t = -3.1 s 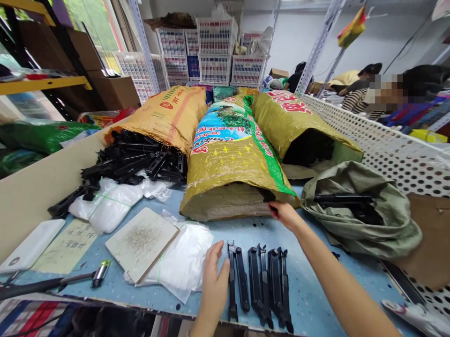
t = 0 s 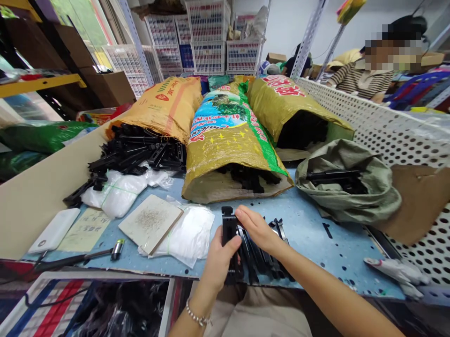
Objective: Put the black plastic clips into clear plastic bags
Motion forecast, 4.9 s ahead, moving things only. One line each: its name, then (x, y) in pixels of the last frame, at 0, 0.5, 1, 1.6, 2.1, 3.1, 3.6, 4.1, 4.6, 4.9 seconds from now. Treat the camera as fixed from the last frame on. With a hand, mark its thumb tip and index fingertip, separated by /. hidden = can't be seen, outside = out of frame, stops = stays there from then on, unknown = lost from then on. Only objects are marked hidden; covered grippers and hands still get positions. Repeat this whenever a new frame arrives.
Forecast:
bunch of black plastic clips: (230, 240) (225, 252) (226, 252) (212, 298) (230, 238) (201, 220) (201, 254) (188, 254) outside hidden
bunch of black plastic clips: (247, 255) (247, 255) (247, 255) (247, 255) (247, 255) (247, 255) (247, 255) (247, 255) (234, 233) (233, 234)
bunch of black plastic clips: (271, 256) (271, 256) (268, 240) (255, 231) stops
bunch of black plastic clips: (283, 245) (283, 245) (278, 232) (274, 231) stops
clear plastic bag: hidden hidden hidden hidden (194, 234) (184, 235) (188, 231) (186, 243) (106, 333) hidden
left hand: (242, 238)/(237, 230) (225, 237)/(233, 240) (222, 235)/(228, 239) (218, 259)/(236, 283) (195, 242)/(195, 245) (175, 244)/(181, 243) (168, 247)/(175, 223) (192, 297)/(200, 263) outside (182, 263)/(188, 258)
right hand: (238, 210)/(241, 225) (236, 287)/(238, 291) (271, 243)/(270, 229) (245, 274)/(231, 252) (231, 256)/(228, 249) (205, 231)/(203, 231) (211, 253)/(197, 269) (195, 275)/(191, 272) (237, 243)/(237, 237) (242, 239)/(241, 232)

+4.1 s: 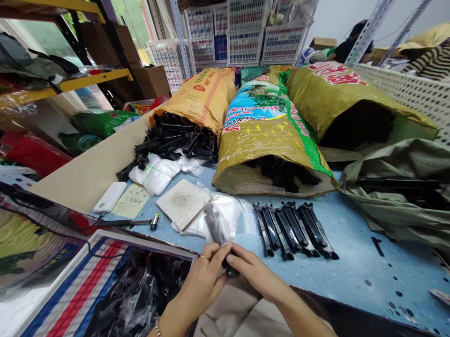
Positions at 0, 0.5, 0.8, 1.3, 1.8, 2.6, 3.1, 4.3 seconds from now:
bunch of black plastic clips: (220, 237) (140, 290) hidden hidden hidden hidden hidden hidden
bunch of black plastic clips: (266, 229) (266, 227) (263, 228) (302, 237) (274, 227) (258, 243) (230, 246) hidden
bunch of black plastic clips: (284, 231) (284, 231) (284, 231) (284, 231) (284, 231) (284, 231) (284, 231) (241, 211)
clear plastic bag: (219, 227) (148, 286) hidden hidden hidden hidden hidden hidden
clear plastic bag: hidden hidden (222, 218) (227, 216) (225, 217) (234, 225) (224, 239) hidden
left hand: (220, 277)/(231, 247) (142, 292)/(145, 290) (212, 245)/(216, 241) (248, 219)/(243, 223) (234, 224)/(232, 223) (234, 250)/(241, 228) (237, 294)/(247, 273) (218, 220)/(215, 223)
right hand: (228, 257)/(222, 254) (267, 238)/(266, 232) (271, 235)/(270, 228) (287, 253)/(280, 236) (259, 241)/(252, 226) (265, 254)/(249, 249) (253, 269)/(243, 260) (247, 222)/(241, 221)

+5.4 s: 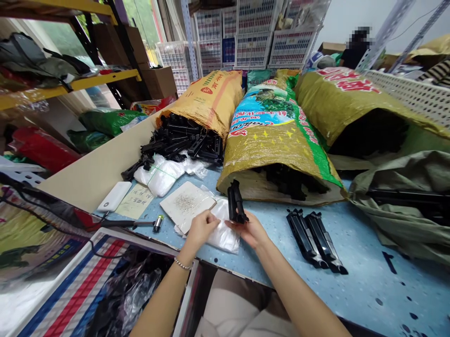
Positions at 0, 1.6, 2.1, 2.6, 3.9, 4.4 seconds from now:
bunch of black plastic clips: (236, 203) (213, 267) hidden hidden hidden hidden
bunch of black plastic clips: (304, 238) (304, 238) (285, 246) (261, 221) (240, 208) (239, 209)
clear plastic bag: (223, 227) (212, 254) hidden hidden hidden hidden
left hand: (217, 221)/(214, 226) (213, 307)/(228, 287) (223, 240)/(224, 235) (222, 224)/(219, 229) (220, 228)/(214, 227) (214, 229)/(219, 229)
right hand: (236, 210)/(236, 211) (254, 275)/(240, 262) (286, 229)/(278, 231) (262, 228)/(254, 230) (240, 216)/(238, 219) (239, 217)/(238, 219)

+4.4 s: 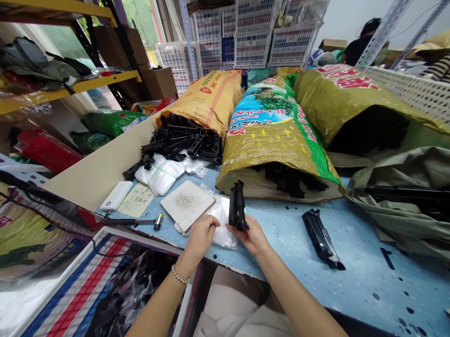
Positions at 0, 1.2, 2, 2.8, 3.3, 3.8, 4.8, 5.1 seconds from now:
bunch of black plastic clips: (238, 207) (235, 234) hidden hidden hidden hidden hidden hidden
bunch of black plastic clips: (322, 239) (322, 239) (321, 245) (244, 205) (245, 222) (249, 245) (153, 269) hidden
clear plastic bag: hidden hidden (223, 222) (225, 225) (219, 222) (220, 216) (156, 275) hidden
left hand: (213, 227)/(218, 227) (219, 247)/(234, 227) (199, 250)/(203, 245) (228, 228)/(219, 229) (203, 223)/(212, 219) (217, 247)/(227, 227) (147, 273)/(155, 264) (205, 272)/(211, 270)
right hand: (237, 215)/(236, 217) (235, 242)/(230, 245) (319, 227)/(302, 227) (244, 214)/(238, 216) (243, 228)/(235, 231) (244, 248)/(236, 244) (268, 210)/(262, 204) (279, 185)/(281, 175)

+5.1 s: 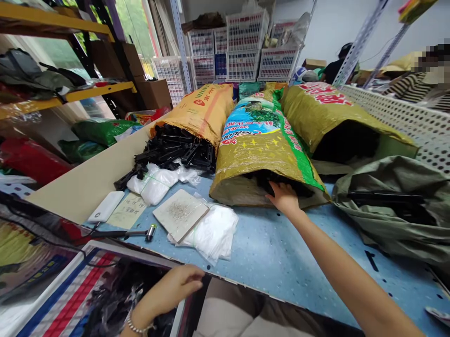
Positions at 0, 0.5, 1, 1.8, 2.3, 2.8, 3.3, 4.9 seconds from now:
bunch of black plastic clips: (268, 184) (257, 243) (273, 251) (305, 268) stops
bunch of black plastic clips: hidden hidden hidden (281, 207) (269, 231) (271, 243) (284, 249) (284, 249)
bunch of black plastic clips: hidden hidden hidden hidden hidden (276, 183) (263, 220) (269, 250)
left hand: (198, 285)/(205, 282) (260, 236)/(266, 232) unknown
right hand: (269, 193)/(271, 182) (266, 255)/(257, 259) (274, 234)/(272, 250) (284, 226)/(281, 212) (271, 224)/(270, 236) (269, 189)/(273, 189) (258, 238)/(251, 231) (277, 230)/(272, 239)

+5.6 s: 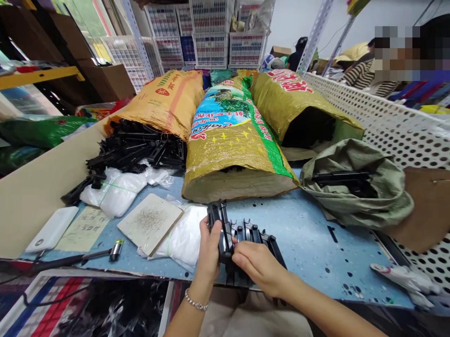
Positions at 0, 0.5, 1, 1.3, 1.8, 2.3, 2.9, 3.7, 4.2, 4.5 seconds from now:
bunch of black plastic clips: (274, 253) (274, 253) (274, 253) (274, 253) (274, 253) (274, 253) (274, 253) (277, 264) (292, 244) (289, 245)
bunch of black plastic clips: (221, 230) (213, 234) (223, 239) (222, 240) (223, 238) hidden hidden (238, 238) stops
bunch of black plastic clips: hidden hidden hidden (257, 178) (259, 183) (233, 240) (226, 248) (212, 249) (227, 252) (221, 252)
left hand: (220, 221)/(219, 220) (221, 252)/(209, 223) (226, 248)/(217, 230) (224, 253)/(215, 232) (227, 253)/(219, 235) (236, 230)/(235, 220) (229, 234)/(227, 224) (217, 235)/(211, 223) (231, 240)/(230, 230) (206, 244)/(217, 235)

